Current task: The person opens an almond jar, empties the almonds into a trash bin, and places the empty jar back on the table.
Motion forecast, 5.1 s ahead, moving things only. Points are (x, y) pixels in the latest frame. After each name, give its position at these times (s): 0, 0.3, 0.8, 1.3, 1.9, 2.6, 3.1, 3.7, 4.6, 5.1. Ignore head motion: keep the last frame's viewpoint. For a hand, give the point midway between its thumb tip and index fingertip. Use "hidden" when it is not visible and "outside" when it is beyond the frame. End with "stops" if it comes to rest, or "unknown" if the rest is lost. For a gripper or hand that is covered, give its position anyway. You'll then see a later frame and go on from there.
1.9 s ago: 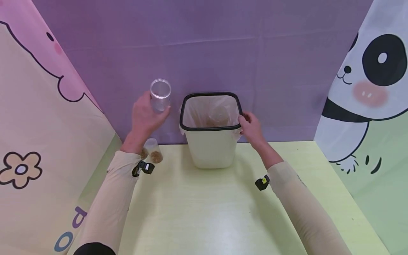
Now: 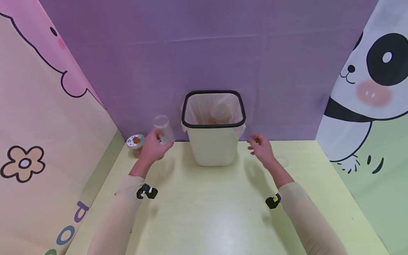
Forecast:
short clear empty plastic jar: (164, 130) (169, 135) (174, 141) (176, 145) (176, 149) stops
left hand: (164, 136) (169, 141) (172, 147) (175, 150) (174, 154) (168, 158) (153, 159) (153, 153) (151, 154) (154, 156)
right hand: (243, 138) (241, 146) (240, 153) (241, 159) (240, 165) (236, 169) (226, 172) (208, 175) (207, 178) (215, 175)

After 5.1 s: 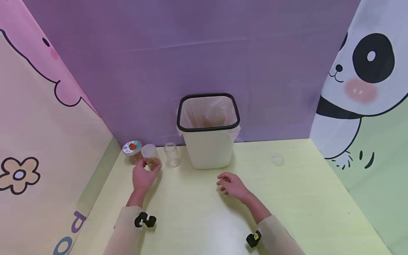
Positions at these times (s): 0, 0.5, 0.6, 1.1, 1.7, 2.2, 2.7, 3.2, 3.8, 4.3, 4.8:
tall clear almond jar: (151, 157) (161, 159) (163, 160) (181, 166) (199, 169) (207, 172) (208, 174) (207, 173) (205, 176) stops
translucent white jar lid: (149, 150) (161, 151) (165, 151) (188, 159) (209, 165) (220, 168) (221, 169) (222, 167) (219, 172) stops
left hand: (151, 161) (159, 163) (161, 164) (176, 169) (189, 171) (196, 174) (197, 176) (196, 175) (195, 178) stops
right hand: (213, 178) (219, 169) (218, 169) (216, 165) (218, 162) (216, 164) (211, 168) (213, 166) (210, 172) (211, 169) (216, 173)

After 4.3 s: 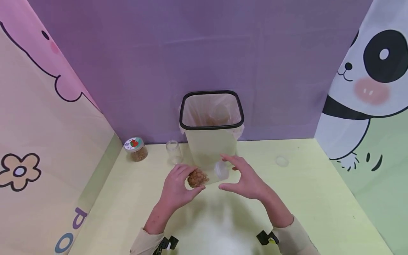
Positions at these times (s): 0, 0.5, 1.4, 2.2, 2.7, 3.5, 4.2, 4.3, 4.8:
tall clear almond jar: (207, 175) (208, 175) (206, 178) (204, 179) (205, 179) (204, 182) stops
translucent white jar lid: (221, 170) (222, 170) (220, 174) (219, 176) (221, 176) (220, 179) stops
right hand: (214, 169) (218, 173) (215, 170) (215, 175) (215, 172) (213, 178) (216, 176) (215, 178) (213, 179)

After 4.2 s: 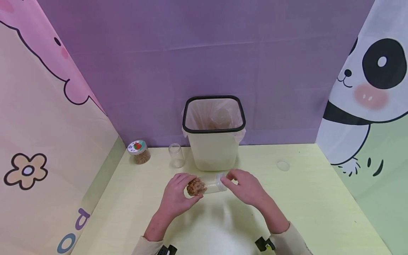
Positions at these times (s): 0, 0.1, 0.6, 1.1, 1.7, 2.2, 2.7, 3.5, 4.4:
translucent white jar lid: (222, 182) (222, 182) (223, 182) (224, 182) (240, 176) (249, 175) (255, 172) (283, 165) (297, 167)
right hand: (217, 179) (217, 180) (215, 182) (218, 180) (233, 174) (242, 173) (248, 171) (275, 163) (291, 166)

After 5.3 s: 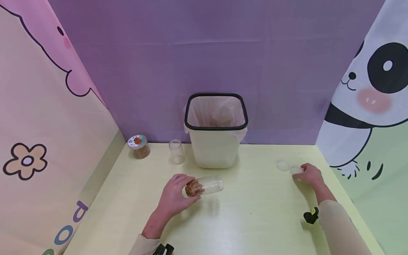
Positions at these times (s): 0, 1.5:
right hand: (290, 170) (246, 109)

